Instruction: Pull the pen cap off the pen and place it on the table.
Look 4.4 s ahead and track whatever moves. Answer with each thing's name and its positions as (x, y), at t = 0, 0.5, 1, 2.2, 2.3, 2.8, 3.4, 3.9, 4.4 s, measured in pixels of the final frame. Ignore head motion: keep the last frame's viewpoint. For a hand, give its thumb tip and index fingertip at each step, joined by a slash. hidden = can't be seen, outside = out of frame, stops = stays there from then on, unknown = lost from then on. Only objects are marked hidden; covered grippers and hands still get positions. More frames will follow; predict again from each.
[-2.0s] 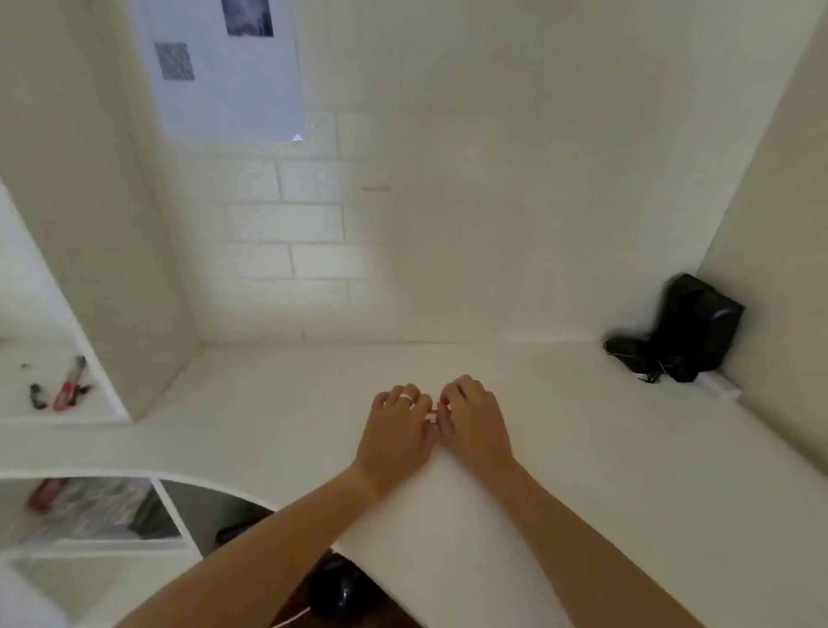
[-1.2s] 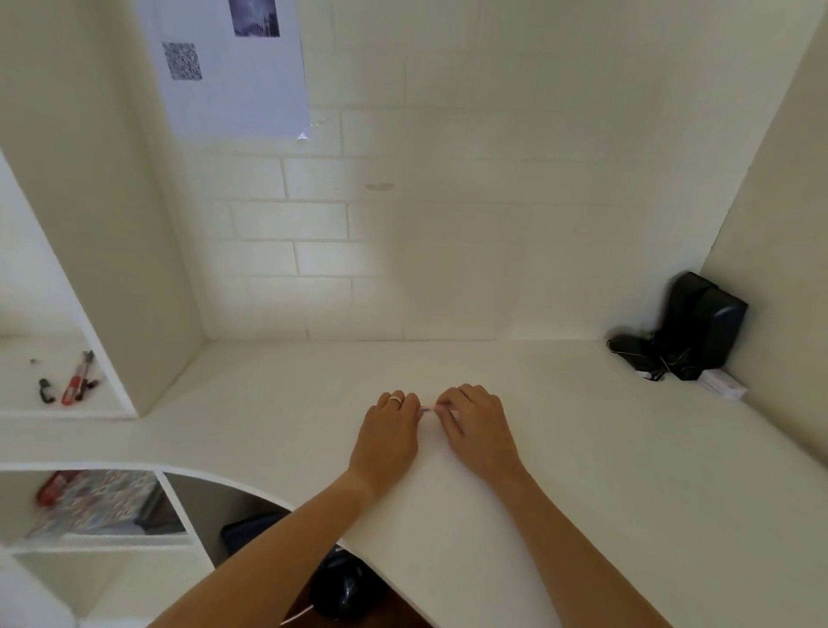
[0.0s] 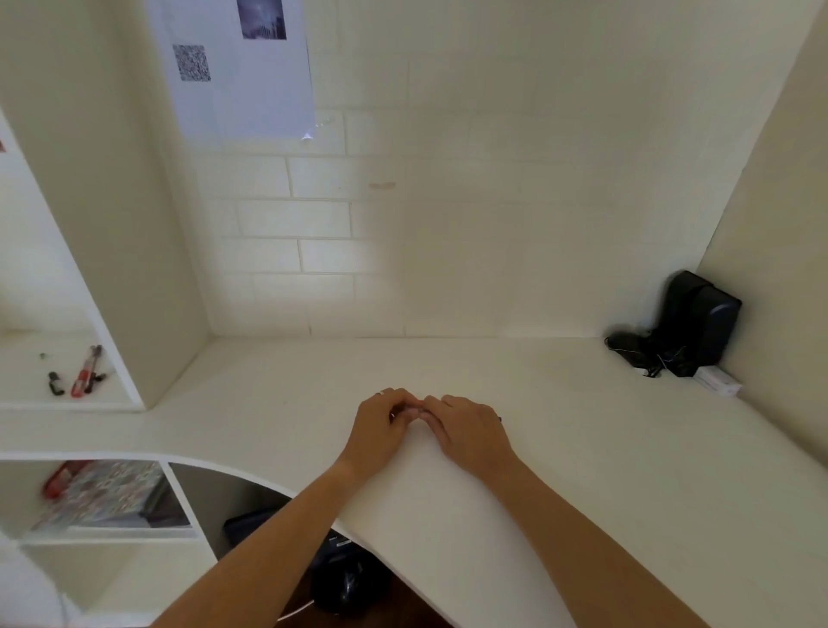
clear pen barrel: (437, 410) (444, 411) (449, 405) (420, 401) (411, 398) (417, 401) stops
small blue end cap: (499, 418) (508, 425) (505, 416) hidden hidden (439, 400) stops
dark ink cartridge: hidden hidden (432, 403) (415, 399) (406, 397) hidden hidden hidden hidden
clear pen cap: hidden (400, 404) (377, 388) hidden hidden hidden (371, 381) stops
left hand: (413, 412)/(423, 410) (398, 406)/(408, 405) (373, 389)/(380, 385) (389, 400)/(399, 399) (381, 403)/(392, 397) (388, 416)/(406, 401) (403, 412)/(412, 408) stops
right hand: (426, 409)/(432, 413) (433, 404)/(441, 411) (444, 404)/(442, 408) (440, 404)/(438, 404) (440, 402)/(439, 405) (450, 396)/(446, 404) (446, 397)/(444, 412) stops

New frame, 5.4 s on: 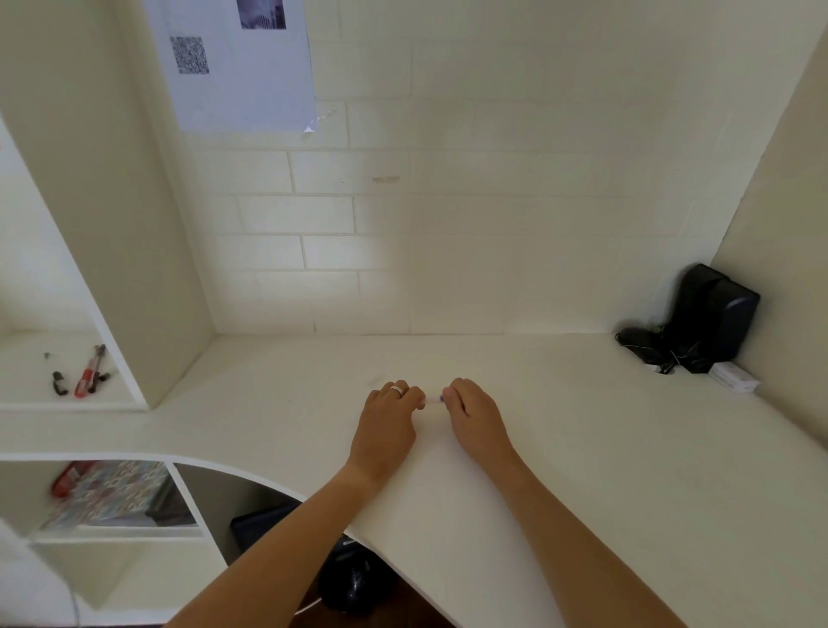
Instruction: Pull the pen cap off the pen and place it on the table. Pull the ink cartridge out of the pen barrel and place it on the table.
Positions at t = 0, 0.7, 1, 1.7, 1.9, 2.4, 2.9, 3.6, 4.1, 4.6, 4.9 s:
small blue end cap: (442, 399) (444, 400) (443, 401) (457, 386) (445, 373) (404, 374) stops
dark ink cartridge: hidden hidden hidden hidden hidden hidden hidden hidden hidden (449, 392) (421, 372)
left hand: (394, 417)/(417, 409) (396, 414)/(417, 409) (397, 415)/(417, 409) (387, 419)/(407, 411) (388, 409)/(401, 409) (384, 420)/(402, 416) (385, 419)/(404, 412) stops
right hand: (451, 391)/(448, 408) (451, 395)/(449, 409) (451, 395)/(451, 411) (463, 390)/(460, 388) (452, 378)/(449, 373) (415, 372)/(407, 371) (412, 376)/(405, 368) (445, 405)/(442, 407) (450, 401)/(442, 400) (509, 386)/(499, 386) (515, 380)/(509, 382)

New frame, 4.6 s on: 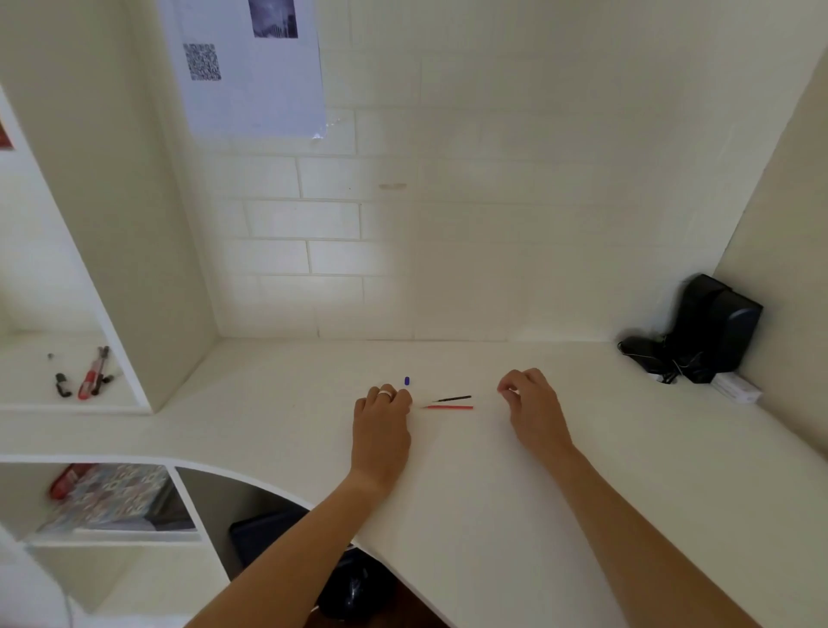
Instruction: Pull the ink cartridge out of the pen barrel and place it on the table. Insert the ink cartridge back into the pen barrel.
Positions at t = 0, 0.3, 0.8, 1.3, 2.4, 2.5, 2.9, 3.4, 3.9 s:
dark ink cartridge: (453, 399) (425, 378) stops
red ink cartridge: (449, 408) (449, 408) (449, 408) (449, 408) (437, 404) (433, 406) (433, 405) (424, 404) hidden
left hand: (388, 421)/(406, 413) (389, 424)/(409, 414) (390, 424)/(409, 416) (389, 422)/(409, 413) (394, 420)/(416, 408) (400, 417)/(419, 407) (398, 417)/(416, 409) (400, 414)/(416, 407) (405, 416)/(419, 410)
right hand: (513, 394)/(503, 393) (519, 387)/(513, 390) (479, 384)/(474, 388) (470, 386)/(466, 386) (460, 398)/(458, 405) (452, 402)/(448, 404) (456, 405)/(448, 400) (455, 404)/(447, 385) (455, 404)/(451, 411)

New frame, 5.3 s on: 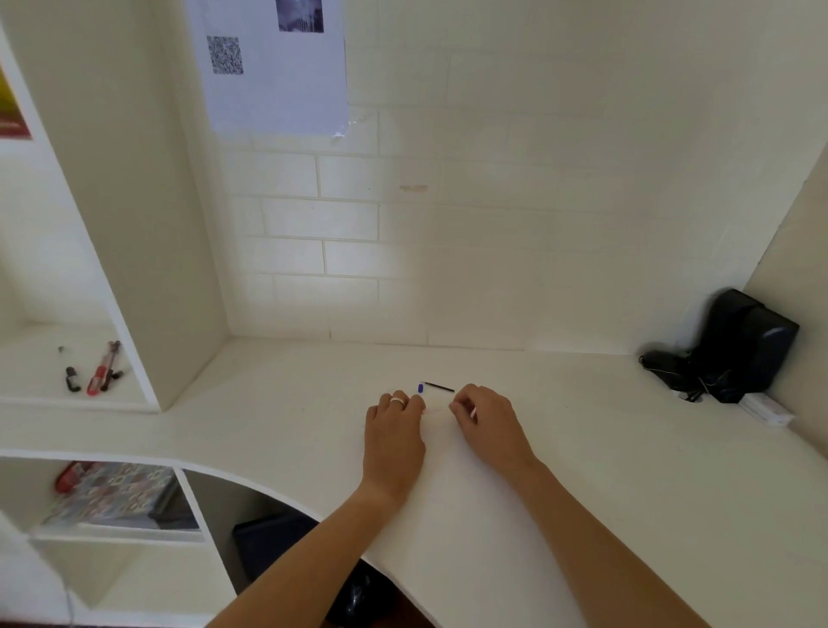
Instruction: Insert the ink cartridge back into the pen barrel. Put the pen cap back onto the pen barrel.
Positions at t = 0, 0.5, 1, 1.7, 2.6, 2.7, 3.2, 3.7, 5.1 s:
clear pen barrel: (427, 410) hidden hidden (440, 417) stops
small blue end cap: (420, 388) (420, 387) (456, 402) (460, 417) stops
left hand: (398, 433)/(418, 421) (394, 431)/(410, 425) (404, 424)/(422, 416) (421, 423)/(434, 421) (424, 424)/(438, 418) (423, 422)/(436, 418) (420, 423)/(436, 417) (420, 424)/(435, 417) (415, 430)/(433, 423)
right hand: (455, 404)/(457, 411) (428, 388)/(418, 384) (463, 400)/(460, 399) (471, 420)/(460, 417) (469, 412)/(461, 422) (464, 414)/(462, 413) (466, 419)/(464, 414) (463, 416)/(461, 420) (465, 413)/(462, 428)

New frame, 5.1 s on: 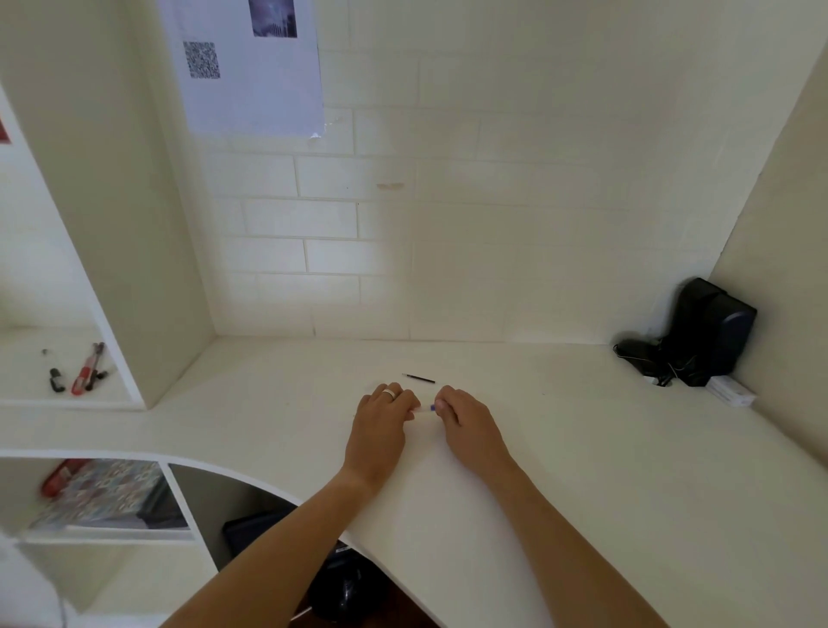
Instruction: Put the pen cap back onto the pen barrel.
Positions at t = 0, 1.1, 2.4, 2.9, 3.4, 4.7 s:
clear pen barrel: (418, 409) (438, 390) (422, 399) (423, 403) (428, 406) (421, 408)
red ink cartridge: hidden (432, 388) (420, 399) (421, 403) (426, 406) (420, 408)
left hand: (396, 419)/(413, 412) (377, 395)/(384, 384) (372, 409)/(400, 392) (379, 407)/(400, 398) (384, 413)/(409, 404) (380, 410)/(396, 401)
right hand: (443, 401)/(441, 415) (468, 397)/(463, 402) (454, 399)/(446, 402) (455, 404)/(446, 405) (463, 410)/(444, 402) (463, 411)/(457, 405)

